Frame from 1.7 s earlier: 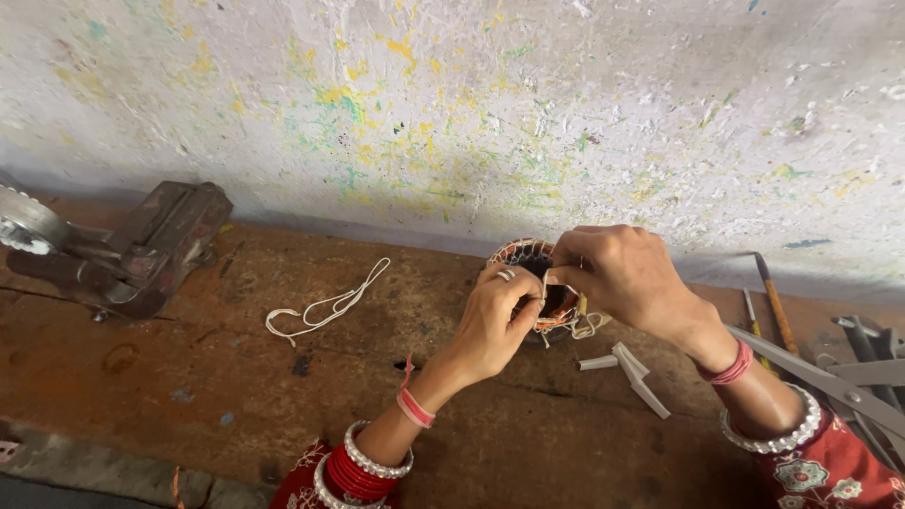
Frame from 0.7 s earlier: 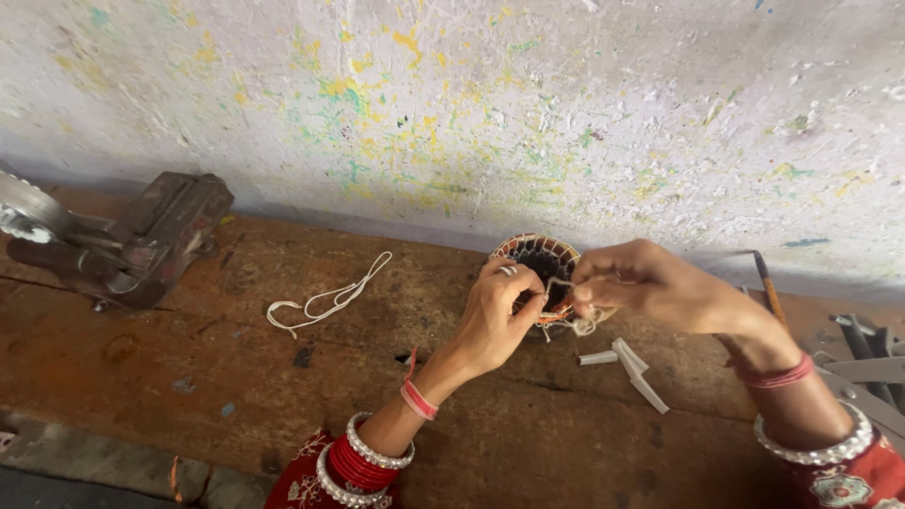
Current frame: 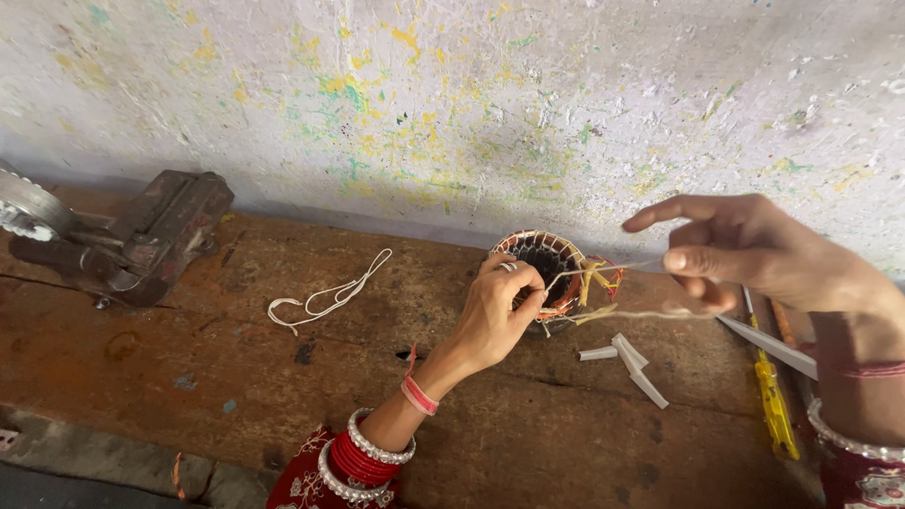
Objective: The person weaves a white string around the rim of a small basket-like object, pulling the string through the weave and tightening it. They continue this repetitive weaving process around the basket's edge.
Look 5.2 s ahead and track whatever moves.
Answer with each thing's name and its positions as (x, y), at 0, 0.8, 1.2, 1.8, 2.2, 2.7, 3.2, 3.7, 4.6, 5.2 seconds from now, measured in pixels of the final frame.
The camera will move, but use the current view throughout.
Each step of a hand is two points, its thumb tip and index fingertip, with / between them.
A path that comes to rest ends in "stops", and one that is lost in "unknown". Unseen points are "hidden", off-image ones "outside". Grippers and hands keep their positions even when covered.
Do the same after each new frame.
white weaving string: (608, 267) (549, 289) (543, 285) (542, 284) (545, 287) (545, 286) (544, 287) (548, 284) (627, 238) (556, 299)
right hand: (671, 256)/(636, 230) (564, 292)/(549, 280) (550, 291)/(534, 271) (547, 293)/(527, 257) (550, 289)/(541, 278) (553, 276)/(555, 273) (552, 275)/(552, 274) (557, 272)/(553, 264) (761, 133)/(760, 139) (565, 299)/(559, 298)

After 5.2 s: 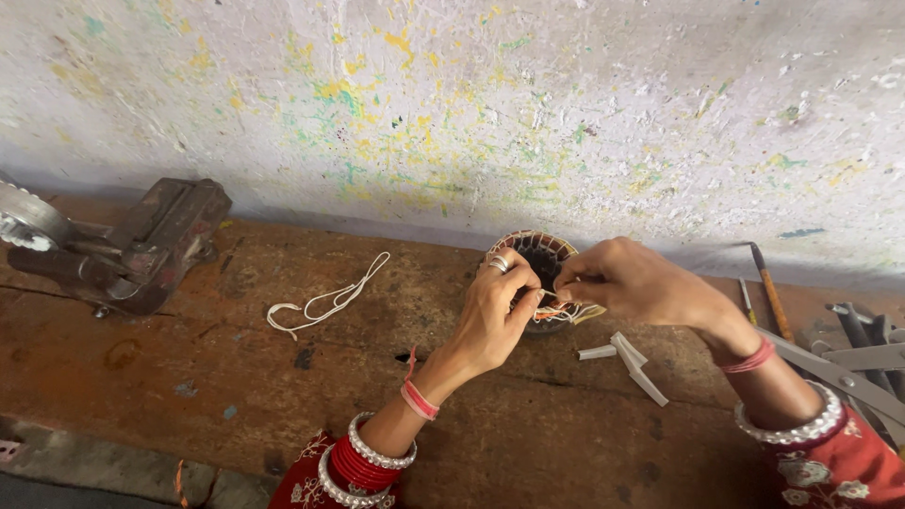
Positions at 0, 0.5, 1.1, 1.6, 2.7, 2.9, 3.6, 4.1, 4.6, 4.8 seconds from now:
white weaving string: (554, 300) (560, 296) (564, 326) (556, 304) (562, 298) (559, 301) (559, 300) (576, 286) (580, 337) (575, 339)
left hand: (537, 295)/(532, 294) (537, 291)/(531, 293) (539, 294)/(535, 293) (537, 290)/(533, 290) (537, 292)/(533, 290) (538, 294)/(534, 292) (538, 295)/(532, 293) (555, 328)/(545, 297) stops
right hand: (563, 300)/(558, 299) (573, 293)/(550, 273) (589, 352)/(569, 353) (619, 287)/(614, 280) (572, 284)/(560, 284) (556, 326)/(554, 289) (565, 310)/(563, 293) (573, 299)/(575, 286) (602, 362)/(602, 358) (593, 373)/(592, 363)

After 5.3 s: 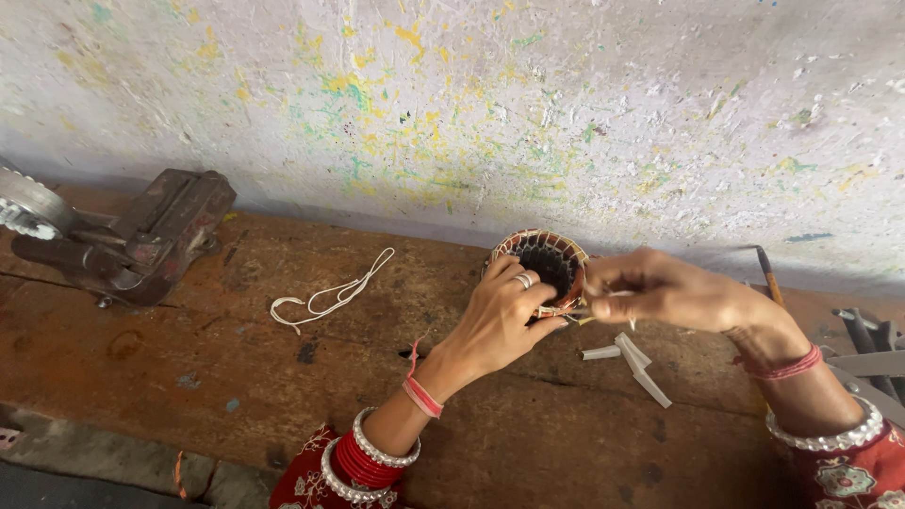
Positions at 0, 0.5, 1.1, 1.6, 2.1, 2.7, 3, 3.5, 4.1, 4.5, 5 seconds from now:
white weaving string: (580, 310) (574, 287) (570, 290) (569, 287) (566, 284) (568, 286) (568, 289) (566, 291) (553, 300) stops
left hand: (561, 324)/(551, 299) (566, 328)/(542, 313) (542, 332)/(528, 319) (561, 317)/(553, 309) (563, 315)/(551, 286) (574, 314)/(547, 304) (572, 310)/(557, 305) (562, 313)/(551, 314) (547, 310)/(534, 315) (551, 311)/(540, 315) (550, 319)/(538, 314)
right hand: (594, 315)/(601, 326) (584, 247)/(583, 265) (580, 250)/(582, 272) (573, 245)/(574, 265) (569, 244)/(568, 260) (568, 248)/(569, 265) (565, 251)/(566, 269) (560, 262)/(561, 281) (558, 272)/(556, 289) stops

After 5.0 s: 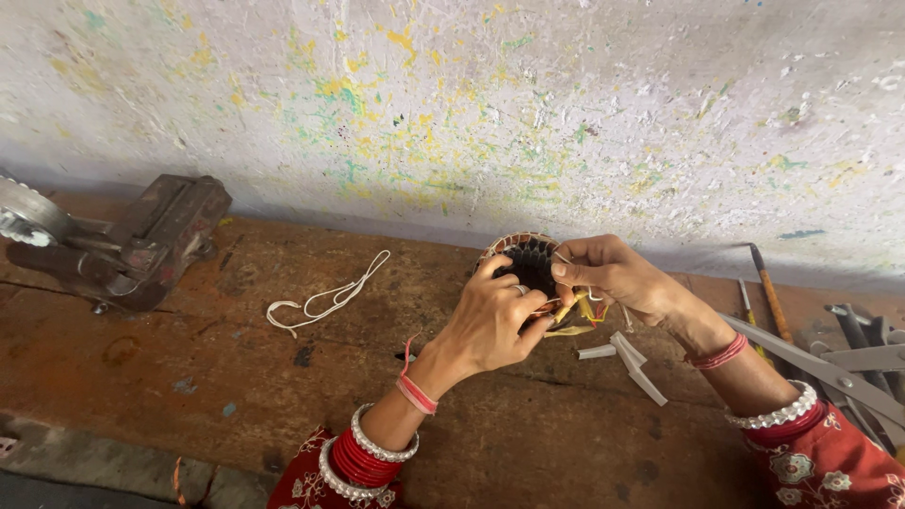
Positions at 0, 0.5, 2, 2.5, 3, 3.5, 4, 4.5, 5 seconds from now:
white weaving string: (553, 298) (554, 298) (547, 296) (549, 294) (562, 279) (573, 287) (570, 288) (564, 288) (562, 287)
left hand: (548, 319)/(536, 314) (549, 311)/(544, 309) (525, 318)/(532, 309) (543, 326)/(542, 314) (532, 286)/(531, 288) (534, 280)/(531, 284) (534, 282)/(533, 287) stops
right hand: (555, 269)/(553, 285) (554, 270)/(555, 288) (562, 262)/(559, 277) (566, 257)/(565, 273) (598, 231)/(604, 237) (569, 339)/(584, 321) (573, 330)/(574, 314) (566, 315)/(586, 300) (559, 315)/(573, 280)

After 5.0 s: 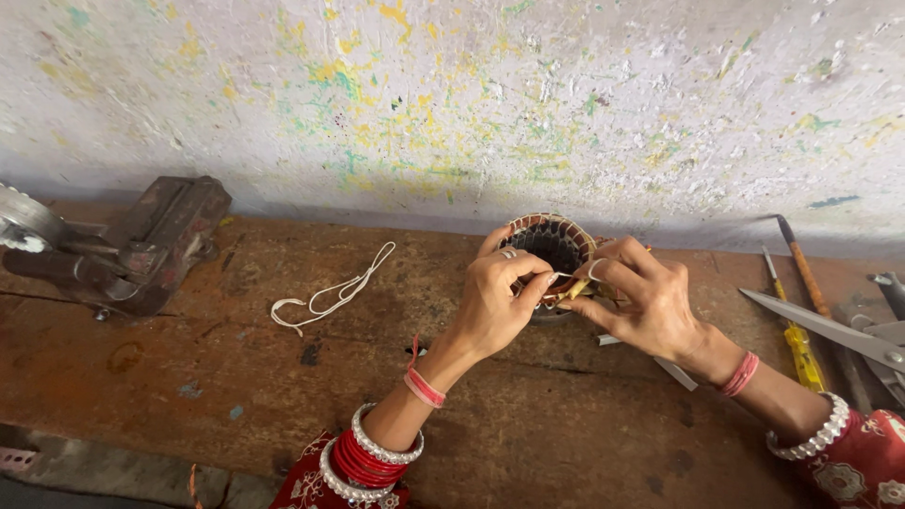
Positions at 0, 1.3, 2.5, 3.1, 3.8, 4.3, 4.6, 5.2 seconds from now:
small round woven basket: (549, 259) (550, 261) (547, 263) (549, 268) (547, 268) (542, 280) (545, 278) (549, 277)
white weaving string: (573, 276) (592, 274) (579, 280) (579, 291) (584, 286) (614, 290) (603, 290) (566, 361)
left hand: (550, 275)/(548, 278) (557, 293)/(551, 295) (556, 296)/(548, 298) (567, 321)/(552, 309) (559, 311)/(547, 308) (555, 322)/(542, 320) (556, 322)/(544, 319) (563, 317)/(551, 311)
right hand: (571, 305)/(583, 268) (617, 260)/(610, 251) (594, 298)/(583, 272) (593, 304)/(582, 284) (596, 298)/(582, 282) (646, 269)/(632, 255) (636, 283)/(635, 277) (600, 405)/(599, 397)

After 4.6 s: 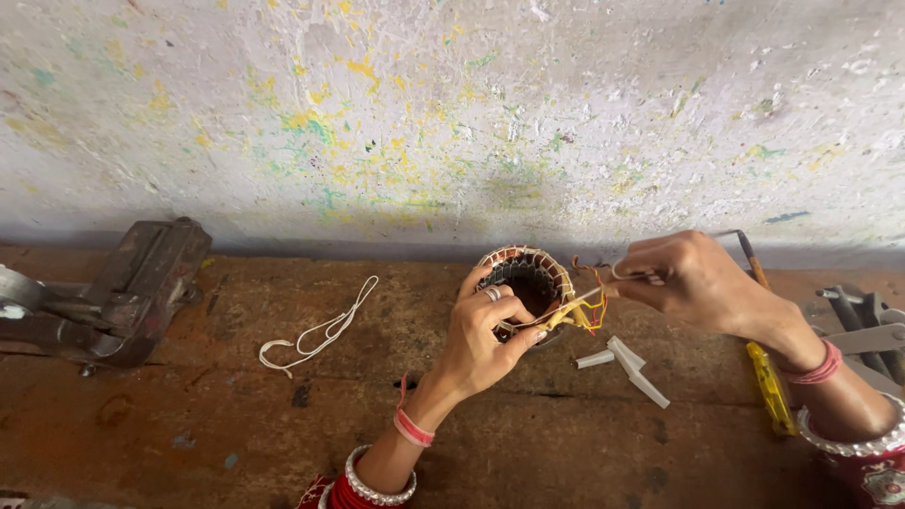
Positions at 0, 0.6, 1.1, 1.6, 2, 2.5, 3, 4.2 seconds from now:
white weaving string: (583, 298) (550, 372) (559, 367) (574, 343) (573, 343) (568, 355) (566, 352) (602, 294)
left hand: (539, 332)/(527, 331) (546, 327)/(534, 322) (543, 313)/(533, 311) (544, 317)/(551, 319) (527, 337)/(553, 325) (511, 315)/(547, 317) (519, 326)/(549, 316) (541, 308)/(554, 312)
right hand: (613, 289)/(612, 283) (585, 413)/(584, 405) (611, 408)/(607, 404) (616, 350)/(608, 363) (622, 357)/(617, 367) (608, 394)/(605, 395) (616, 399)/(600, 398) (685, 308)/(662, 295)

